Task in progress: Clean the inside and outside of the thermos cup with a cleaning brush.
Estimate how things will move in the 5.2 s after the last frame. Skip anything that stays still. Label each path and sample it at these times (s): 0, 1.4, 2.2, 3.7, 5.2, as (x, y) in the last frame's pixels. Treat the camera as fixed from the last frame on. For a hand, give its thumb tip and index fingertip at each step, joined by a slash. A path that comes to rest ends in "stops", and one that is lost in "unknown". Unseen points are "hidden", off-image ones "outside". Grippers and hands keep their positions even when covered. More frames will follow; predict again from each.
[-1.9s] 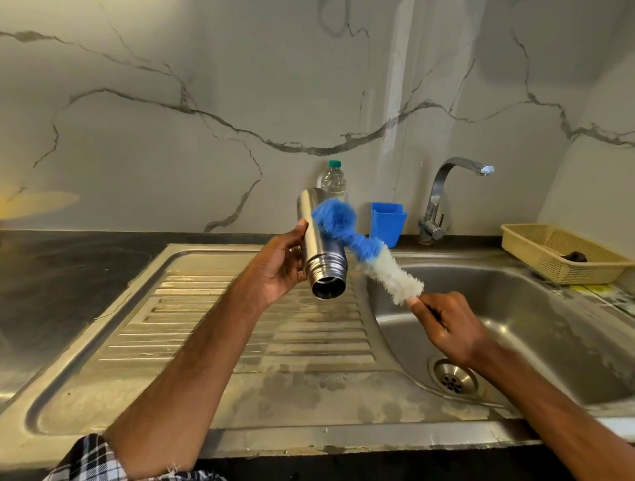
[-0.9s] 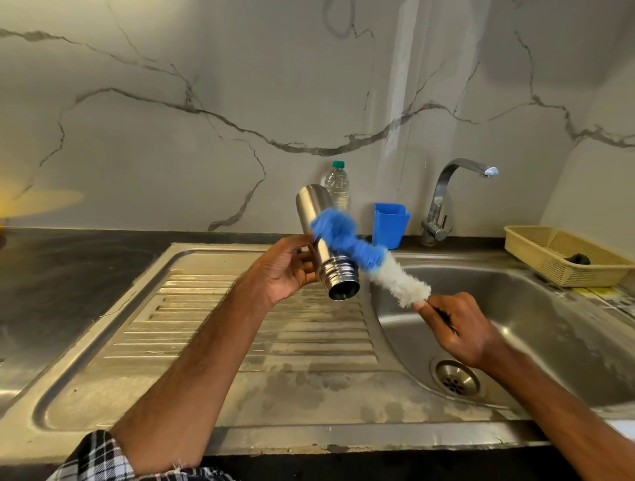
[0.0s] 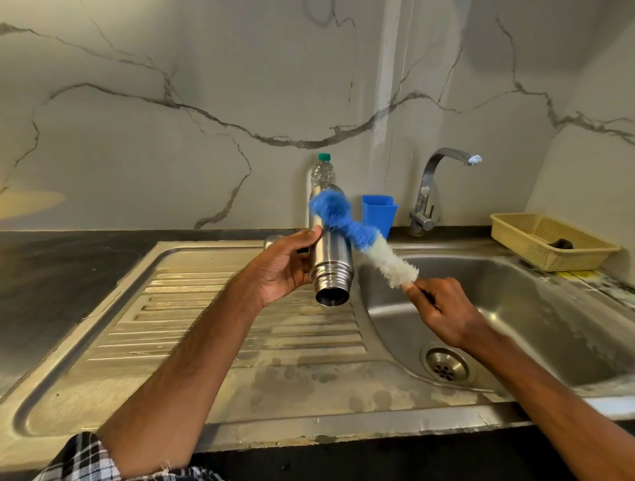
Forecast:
stainless steel thermos: (330, 245) (353, 259) (350, 261) (320, 241) (314, 242)
blue and white bottle brush: (376, 245) (403, 225) (390, 234) (365, 275) (363, 256)
left hand: (322, 237)/(329, 240) (345, 249)/(353, 253) (346, 246)/(352, 254) (309, 231)/(321, 237) (315, 234)/(320, 233)
right hand: (404, 285)/(422, 312) (425, 269)/(436, 299) (419, 276)/(435, 304) (395, 300)/(410, 324) (410, 286)/(409, 317)

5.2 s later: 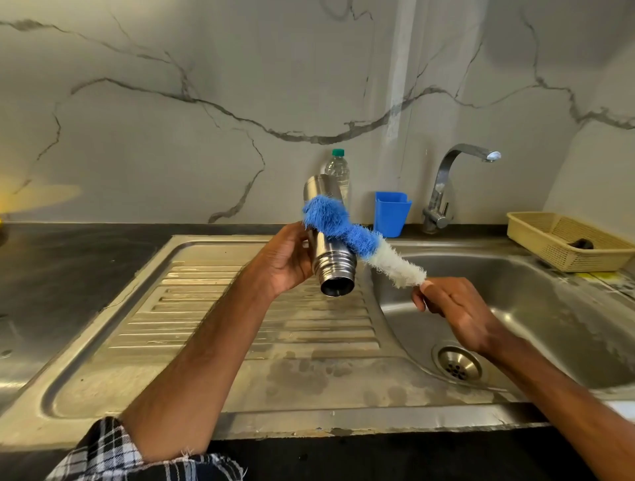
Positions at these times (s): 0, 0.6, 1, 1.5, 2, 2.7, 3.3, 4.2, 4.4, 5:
stainless steel thermos: (328, 236) (319, 226) (336, 235) (339, 238) (347, 242) (350, 252) (359, 257) (343, 249) (342, 245) (330, 236)
blue and white bottle brush: (377, 251) (364, 258) (380, 242) (382, 239) (389, 239) (389, 241) (413, 219) (385, 238) (374, 260) (373, 256)
left hand: (331, 227)/(334, 227) (311, 224)/(321, 222) (324, 222)/(331, 228) (332, 224)/(339, 229) (333, 228)/(343, 231) (341, 235)/(351, 227) (349, 240)/(359, 240) (336, 231)/(343, 237) (340, 234)/(341, 234) (322, 226)/(328, 227)
right hand: (424, 281)/(423, 312) (410, 287)/(417, 311) (421, 278)/(430, 305) (420, 274)/(430, 301) (424, 276)/(435, 302) (427, 276)/(437, 303) (441, 265)/(447, 291) (425, 273)/(433, 296) (423, 288)/(430, 308) (419, 286)/(425, 306)

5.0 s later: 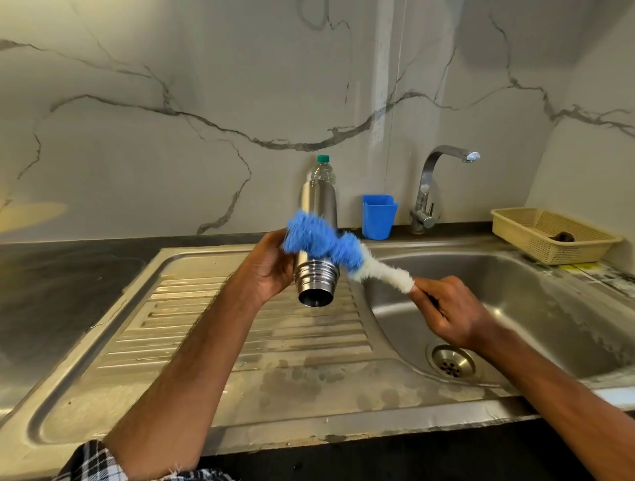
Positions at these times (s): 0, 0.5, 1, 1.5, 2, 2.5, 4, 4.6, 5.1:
stainless steel thermos: (317, 242) (311, 236) (318, 232) (323, 239) (333, 245) (342, 252) (326, 248) (304, 234) (298, 232)
blue and white bottle brush: (361, 260) (360, 266) (360, 269) (371, 249) (377, 238) (384, 232) (370, 252) (360, 257) (365, 252)
left hand: (309, 233)/(316, 234) (298, 226)/(310, 229) (305, 231)/(315, 231) (316, 231)/(320, 234) (324, 233)/(332, 238) (333, 239)/(339, 245) (323, 233)/(331, 239) (297, 214)/(307, 225) (296, 216)/(295, 224)
right hand: (407, 288)/(415, 307) (404, 293)/(414, 314) (406, 291)/(412, 307) (415, 283)/(421, 303) (414, 275)/(423, 297) (421, 271)/(427, 295) (409, 281)/(424, 305) (402, 288)/(412, 310) (405, 285)/(417, 308)

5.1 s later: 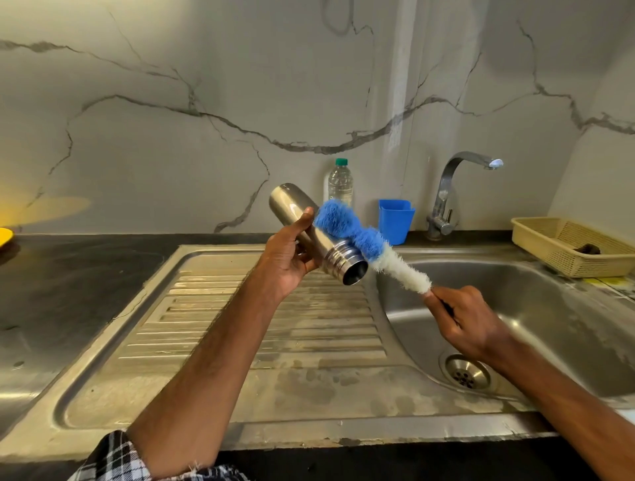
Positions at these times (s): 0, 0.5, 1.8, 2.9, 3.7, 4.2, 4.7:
stainless steel thermos: (316, 234) (306, 228) (278, 220) (284, 209) (279, 215) (293, 216) (280, 225)
blue and white bottle brush: (383, 256) (387, 245) (385, 252) (387, 245) (389, 243) (392, 231) (385, 230)
left hand: (314, 218)/(312, 226) (322, 223)/(304, 229) (288, 207)/(278, 220) (281, 205)/(278, 207) (270, 207)/(268, 211) (304, 211)/(293, 216) (288, 210)/(281, 227)
right hand: (423, 291)/(435, 315) (418, 286)/(434, 317) (419, 291)/(435, 322) (418, 290)/(427, 309) (421, 288)/(440, 310) (416, 281)/(436, 299) (412, 279)/(428, 302)

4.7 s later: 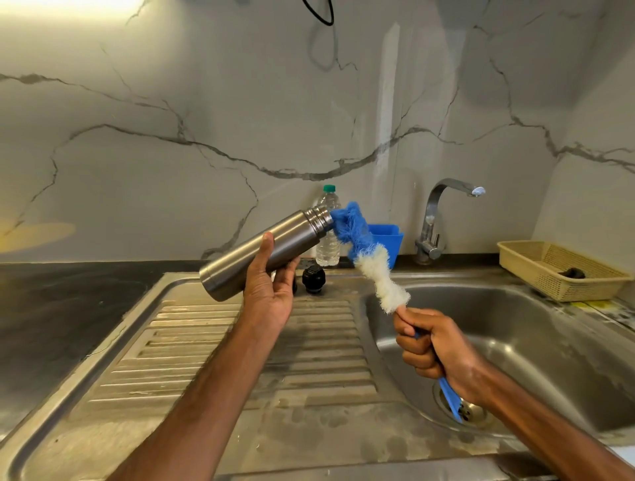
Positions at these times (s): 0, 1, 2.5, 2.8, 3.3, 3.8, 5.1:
stainless steel thermos: (266, 254) (285, 236) (275, 253) (277, 234) (294, 254) (277, 259) (277, 264)
blue and white bottle brush: (372, 259) (360, 281) (402, 259) (407, 244) (388, 259) (379, 270) (378, 272)
left hand: (274, 239)/(268, 256) (269, 230)/(276, 255) (260, 237)/(272, 261) (293, 224)/(265, 211) (311, 281)/(292, 221) (297, 282)/(281, 222) (295, 290)/(290, 231)
right hand: (400, 309)/(417, 334) (412, 312)/(402, 298) (441, 297)/(431, 289) (439, 294)/(426, 302) (421, 305)/(425, 331) (412, 314)/(425, 344) (410, 316)/(427, 346)

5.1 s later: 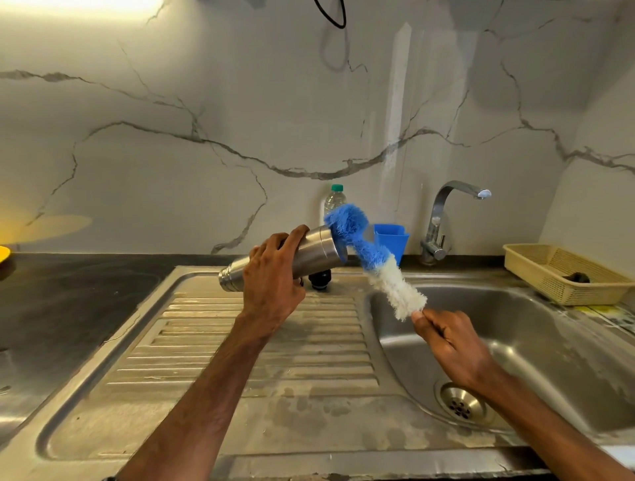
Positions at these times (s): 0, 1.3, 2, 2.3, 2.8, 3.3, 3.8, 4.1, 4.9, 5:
stainless steel thermos: (286, 260) (270, 261) (265, 262) (268, 262) (270, 264) (287, 252) (289, 247) (274, 247) (264, 252) (272, 250)
blue and white bottle brush: (383, 270) (381, 272) (374, 278) (377, 274) (380, 286) (387, 279) (386, 272) (380, 279) (379, 275) (386, 269)
left hand: (302, 285)/(299, 228) (296, 282)/(292, 229) (289, 288)/(293, 235) (291, 292)/(298, 238) (289, 292)/(304, 244) (297, 282)/(306, 229) (299, 277)/(299, 223) (290, 275)/(283, 220) (286, 269)/(268, 212) (291, 270)/(270, 210)

